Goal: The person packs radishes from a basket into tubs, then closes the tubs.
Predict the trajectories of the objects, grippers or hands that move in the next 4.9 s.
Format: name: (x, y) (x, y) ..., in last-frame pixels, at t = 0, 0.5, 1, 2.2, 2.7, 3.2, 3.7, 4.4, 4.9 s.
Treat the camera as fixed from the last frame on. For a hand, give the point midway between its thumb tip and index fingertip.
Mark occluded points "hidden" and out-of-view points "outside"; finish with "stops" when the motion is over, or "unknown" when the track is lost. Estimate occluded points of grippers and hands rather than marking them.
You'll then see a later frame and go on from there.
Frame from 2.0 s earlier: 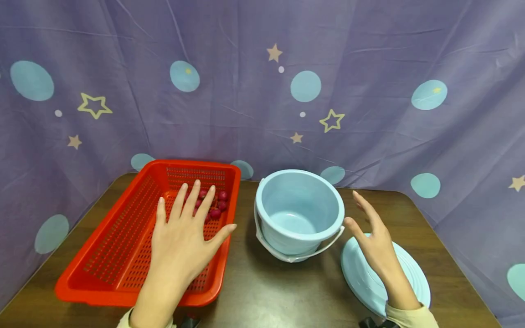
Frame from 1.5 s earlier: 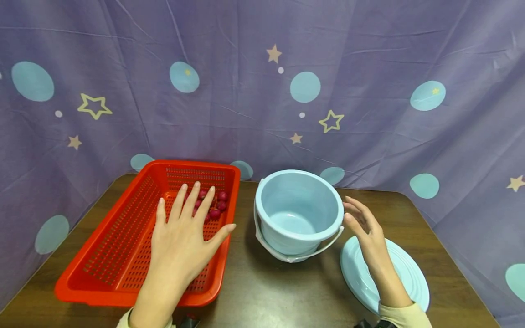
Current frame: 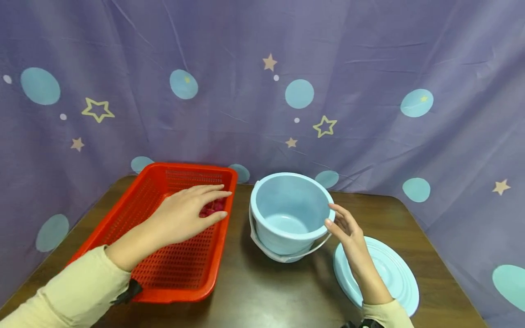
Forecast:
red radish: hidden hidden (182, 198) (183, 197) (183, 194) (189, 177) (202, 173) (242, 174) (263, 181)
left hand: (222, 203) (213, 187) (203, 185) (179, 199) (180, 195) (187, 178) (198, 172) (236, 175) (259, 187)

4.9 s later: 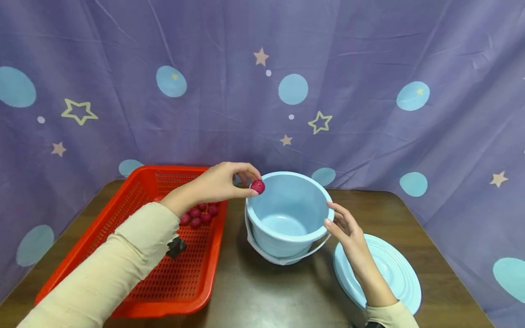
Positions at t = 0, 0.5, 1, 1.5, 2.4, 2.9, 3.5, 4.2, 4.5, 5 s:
red radish: (258, 187) (259, 197) (296, 229) (296, 229) hidden hidden hidden hidden hidden hidden
red radish: (185, 220) (185, 220) (185, 220) (185, 220) (185, 220) (183, 217) (183, 216) (182, 201) (192, 193) (212, 180)
left hand: (253, 189) (256, 199) (240, 185) (213, 191) (186, 209) (180, 218) (180, 217) (182, 202) (191, 194) (210, 180)

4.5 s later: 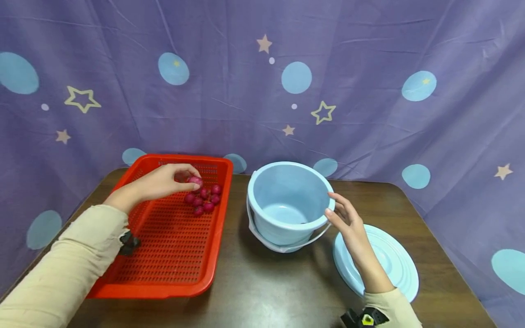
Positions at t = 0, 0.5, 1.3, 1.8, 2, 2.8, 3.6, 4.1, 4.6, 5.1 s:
red radish: (195, 182) (215, 169) (257, 187) (262, 195) (265, 207) hidden hidden hidden hidden hidden
left hand: (194, 184) (213, 170) (253, 188) (260, 198) (259, 196) (220, 185) (192, 188) (187, 197) (186, 200) (190, 196)

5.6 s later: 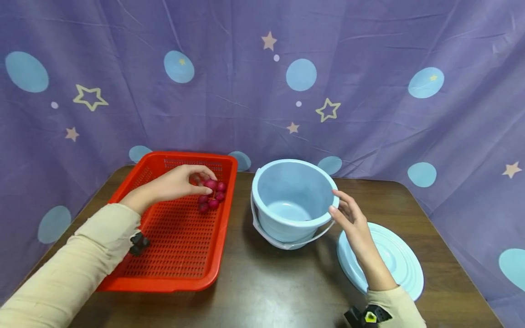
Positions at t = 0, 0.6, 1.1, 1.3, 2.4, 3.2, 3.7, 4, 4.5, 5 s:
red radish: (210, 185) (238, 173) (259, 176) (266, 179) hidden (297, 207) stops
left hand: (207, 187) (235, 175) (256, 178) (263, 182) (251, 180) (213, 185) (202, 190) (200, 196) (199, 203) (199, 206)

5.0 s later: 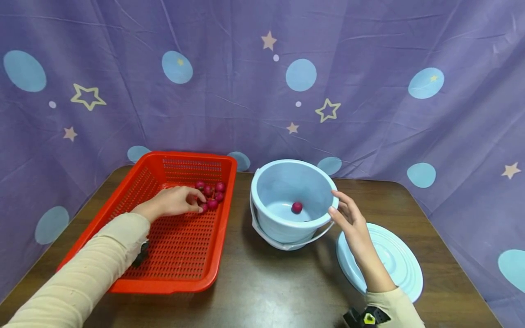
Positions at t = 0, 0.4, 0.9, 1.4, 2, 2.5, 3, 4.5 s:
red radish: (203, 208) (202, 208) (204, 201) (212, 190) (225, 184) (249, 183) (261, 187) hidden
left hand: (198, 207) (198, 209) (198, 203) (206, 193) (220, 186) (243, 185) (256, 189) (209, 185)

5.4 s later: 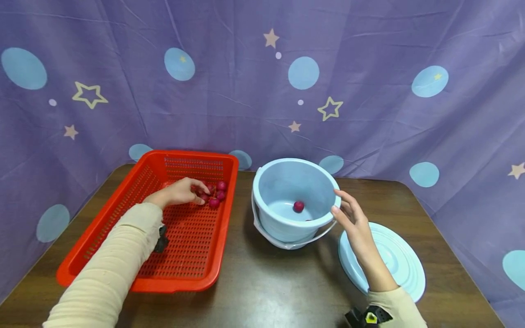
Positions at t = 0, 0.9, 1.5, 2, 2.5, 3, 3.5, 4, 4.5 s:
red radish: (203, 198) (208, 193) (218, 176) (231, 174) (250, 172) (264, 178) (267, 181) (283, 198) (300, 215)
left hand: (201, 199) (205, 196) (215, 179) (227, 176) (247, 175) (260, 180) (263, 183) (251, 178) (227, 178)

